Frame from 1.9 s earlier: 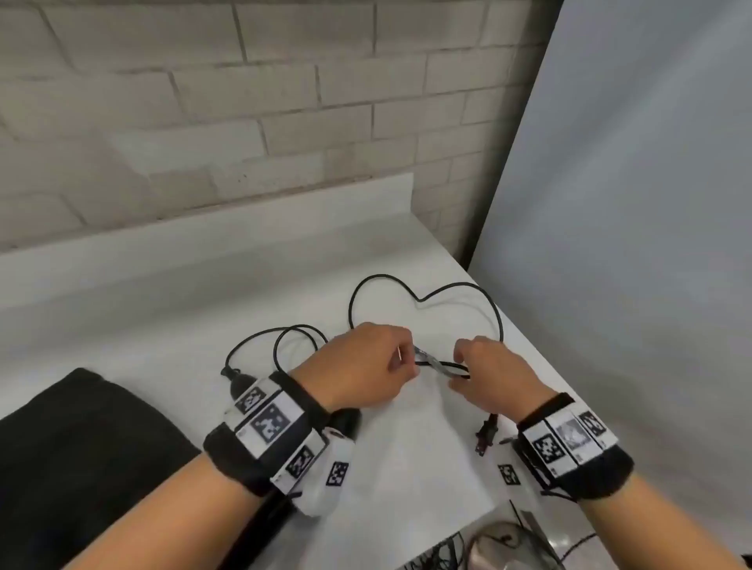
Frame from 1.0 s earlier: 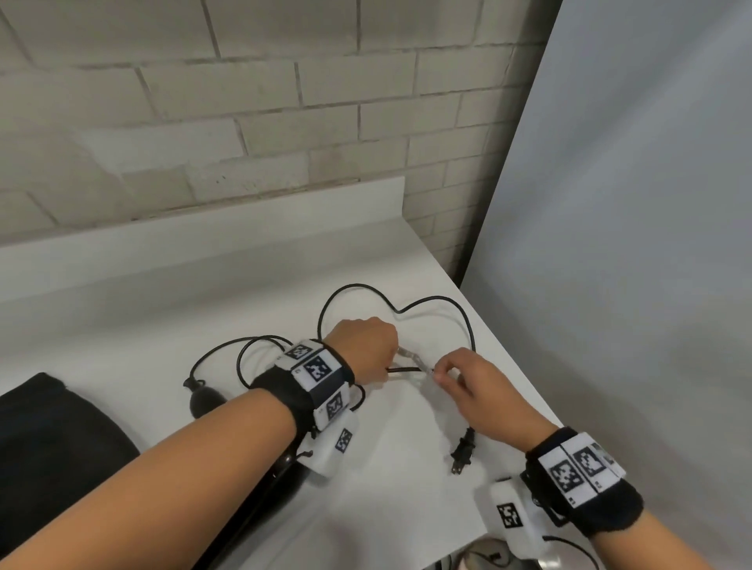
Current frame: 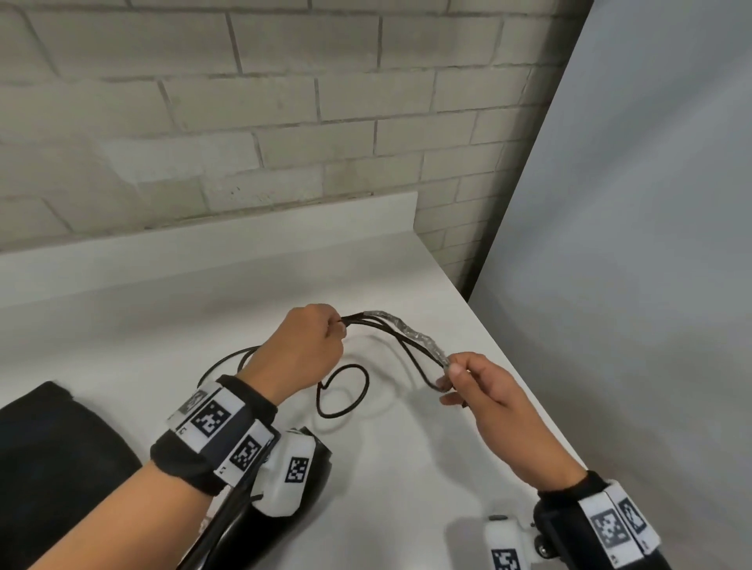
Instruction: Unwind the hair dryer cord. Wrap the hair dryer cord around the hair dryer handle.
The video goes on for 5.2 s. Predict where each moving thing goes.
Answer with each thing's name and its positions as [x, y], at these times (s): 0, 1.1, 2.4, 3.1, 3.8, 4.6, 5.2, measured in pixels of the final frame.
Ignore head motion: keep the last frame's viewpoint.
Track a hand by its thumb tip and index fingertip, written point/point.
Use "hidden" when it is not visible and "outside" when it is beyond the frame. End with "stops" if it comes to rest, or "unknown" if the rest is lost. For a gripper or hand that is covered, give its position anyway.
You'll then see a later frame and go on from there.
black hair dryer: [268, 523] [268, 523] [268, 523] [258, 497] [270, 494] [141, 531] outside
black hair dryer power cord: [376, 323] [341, 349] [329, 372] [344, 380] [293, 382] [273, 359] [148, 428]
left hand: [335, 320]/[340, 340] [318, 311]/[275, 329] [353, 269]/[295, 304] [228, 418]/[221, 419] [202, 384]/[199, 390] [55, 349]/[68, 389] outside/[58, 409]
right hand: [451, 366]/[441, 379] [435, 383]/[420, 401] [411, 317]/[380, 298] [443, 385]/[457, 396] [312, 433]/[308, 404] [354, 408]/[365, 402] [226, 406]/[225, 360]

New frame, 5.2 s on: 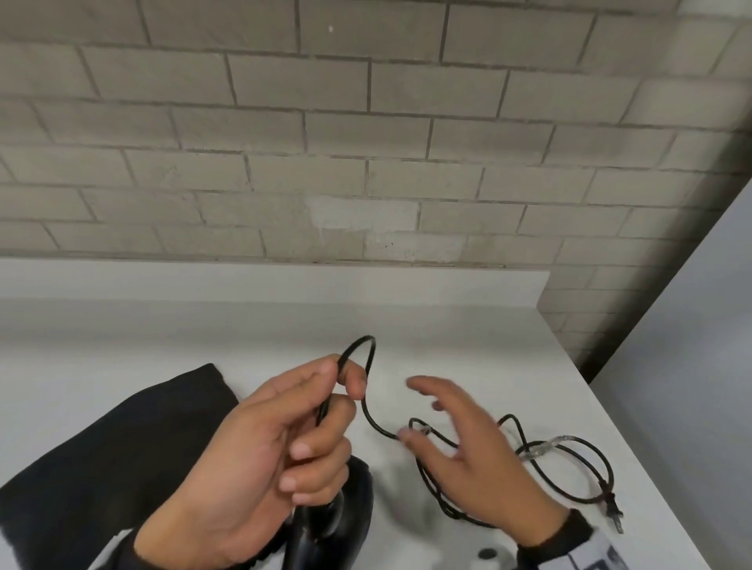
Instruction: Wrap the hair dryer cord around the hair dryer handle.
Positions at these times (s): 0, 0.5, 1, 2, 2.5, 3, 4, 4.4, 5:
black hair dryer: [333, 523] [309, 502] [329, 524] [331, 529] [326, 514] [325, 505] [231, 507] [279, 516] [288, 521]
black hair dryer power cord: [417, 429] [432, 434] [377, 465] [377, 407] [379, 411] [368, 402] [410, 373] [390, 424] [375, 440]
left hand: [335, 370]/[353, 395] [232, 327]/[251, 341] [309, 341]/[347, 333] [345, 356]/[375, 401] [350, 369]/[364, 404] [257, 337]/[289, 348] [187, 314]/[222, 317] [218, 331]/[242, 342] [238, 320]/[272, 336]
right hand: [401, 431]/[400, 390] [446, 448]/[450, 465] [412, 475]/[410, 477] [376, 354]/[360, 388] [380, 340]/[378, 387] [411, 454]/[416, 470] [532, 478]/[530, 416] [441, 426]/[446, 365] [418, 473]/[412, 473]

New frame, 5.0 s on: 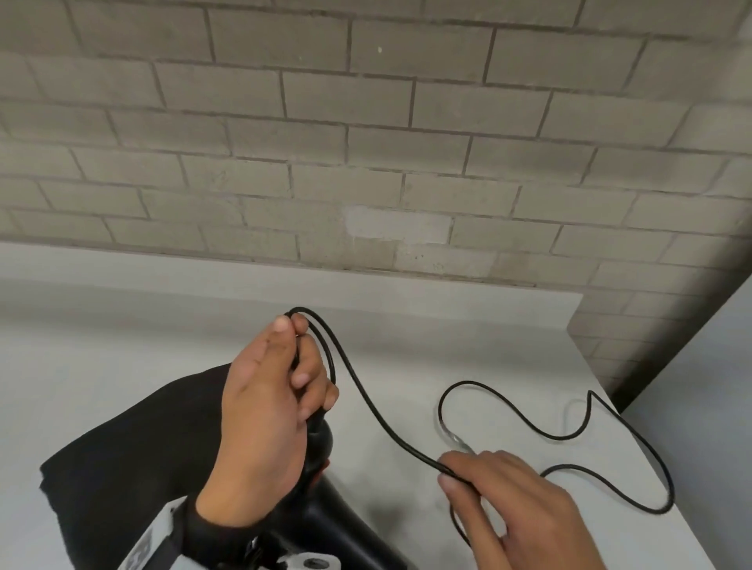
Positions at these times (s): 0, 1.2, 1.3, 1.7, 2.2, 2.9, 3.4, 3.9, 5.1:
black hair dryer: [323, 511] [348, 520] [346, 521] [348, 521] [355, 513] [352, 491] [357, 491] [364, 513] [362, 533]
black hair dryer power cord: [405, 444] [380, 362] [378, 365] [380, 370] [373, 356] [383, 383] [405, 384] [364, 396] [402, 404]
left hand: [284, 318]/[314, 336] [354, 365]/[385, 397] [352, 365]/[386, 395] [354, 371]/[382, 408] [347, 375]/[367, 396] [273, 336]/[316, 318] [288, 340]/[328, 320] [355, 369]/[377, 339] [395, 416]/[407, 432]
right hand: [445, 483]/[439, 481] [397, 358]/[383, 346] [395, 366]/[377, 335] [393, 366]/[392, 396] [387, 366]/[379, 382] [467, 470]/[467, 482] [531, 468]/[515, 464] [463, 534]/[528, 567] [417, 401]/[405, 371]

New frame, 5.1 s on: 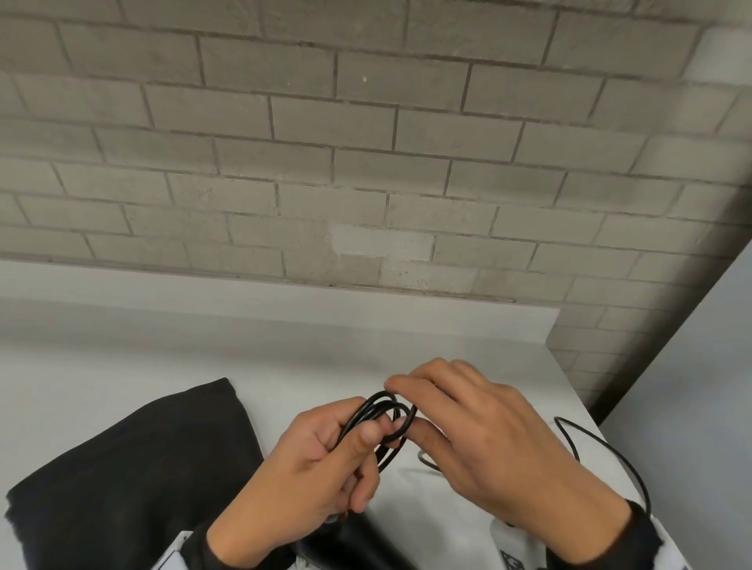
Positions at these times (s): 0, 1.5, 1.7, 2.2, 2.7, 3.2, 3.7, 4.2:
black hair dryer: [347, 545] [352, 538] [346, 545] [347, 549] [360, 555] [372, 535] [367, 528] [373, 530]
black hair dryer power cord: [385, 417] [404, 419] [400, 424] [411, 440] [423, 465] [420, 438] [412, 437] [399, 415]
left hand: [378, 429]/[391, 445] [374, 430]/[391, 461] [372, 431]/[381, 461] [385, 434]/[383, 467] [405, 454]/[394, 483] [404, 431]/[394, 459] [395, 411]/[406, 421] [387, 404]/[399, 411]
right hand: [400, 414]/[389, 385] [431, 425]/[400, 414] [414, 421]/[397, 423] [447, 425]/[438, 426] [393, 403]/[394, 405] [416, 446]/[402, 431] [408, 453]/[400, 372] [405, 427]/[399, 422]

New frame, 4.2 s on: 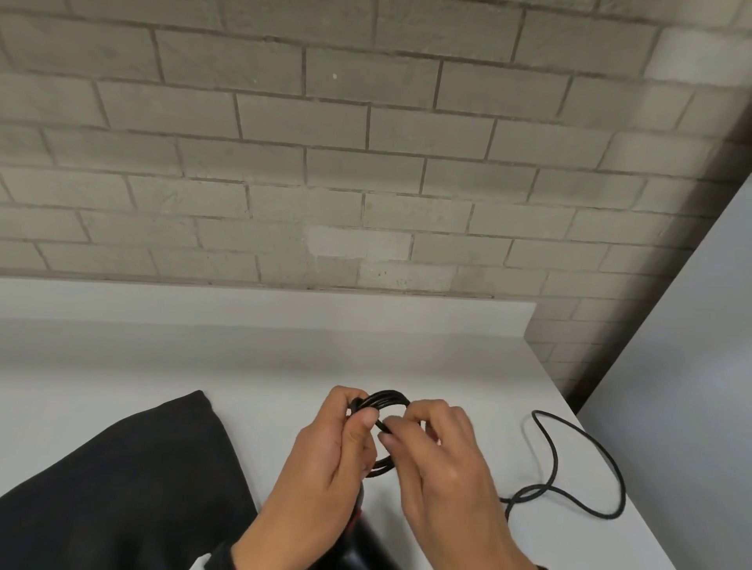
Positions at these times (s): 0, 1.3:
black hair dryer: [358, 549] [369, 537]
black hair dryer power cord: [382, 423] [397, 408]
left hand: [369, 414]/[381, 419] [379, 398]/[393, 394]
right hand: [388, 435]/[382, 430] [390, 469]/[389, 455]

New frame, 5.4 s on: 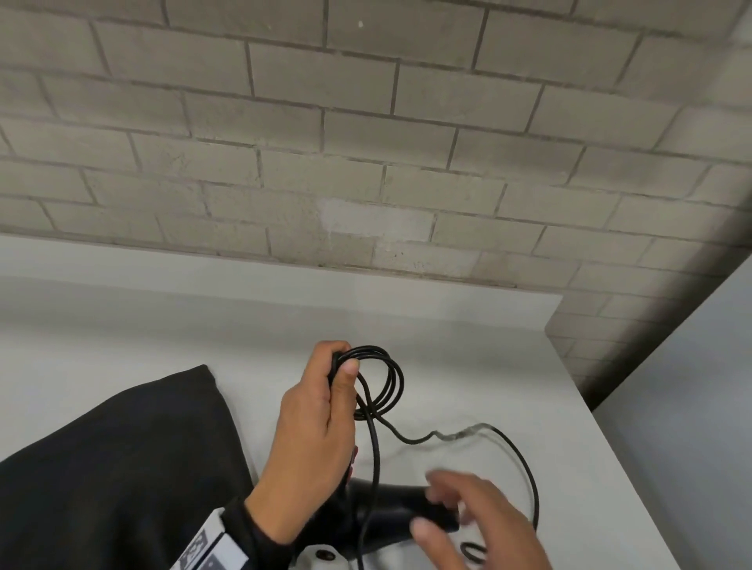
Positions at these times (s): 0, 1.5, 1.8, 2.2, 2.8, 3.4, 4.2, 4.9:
black hair dryer: hidden [360, 516] [345, 520] [362, 530] [378, 552] [377, 536] [374, 536] [359, 549]
black hair dryer power cord: hidden [365, 385] [361, 385] [373, 402] [394, 435] [384, 419] [382, 407] [385, 429]

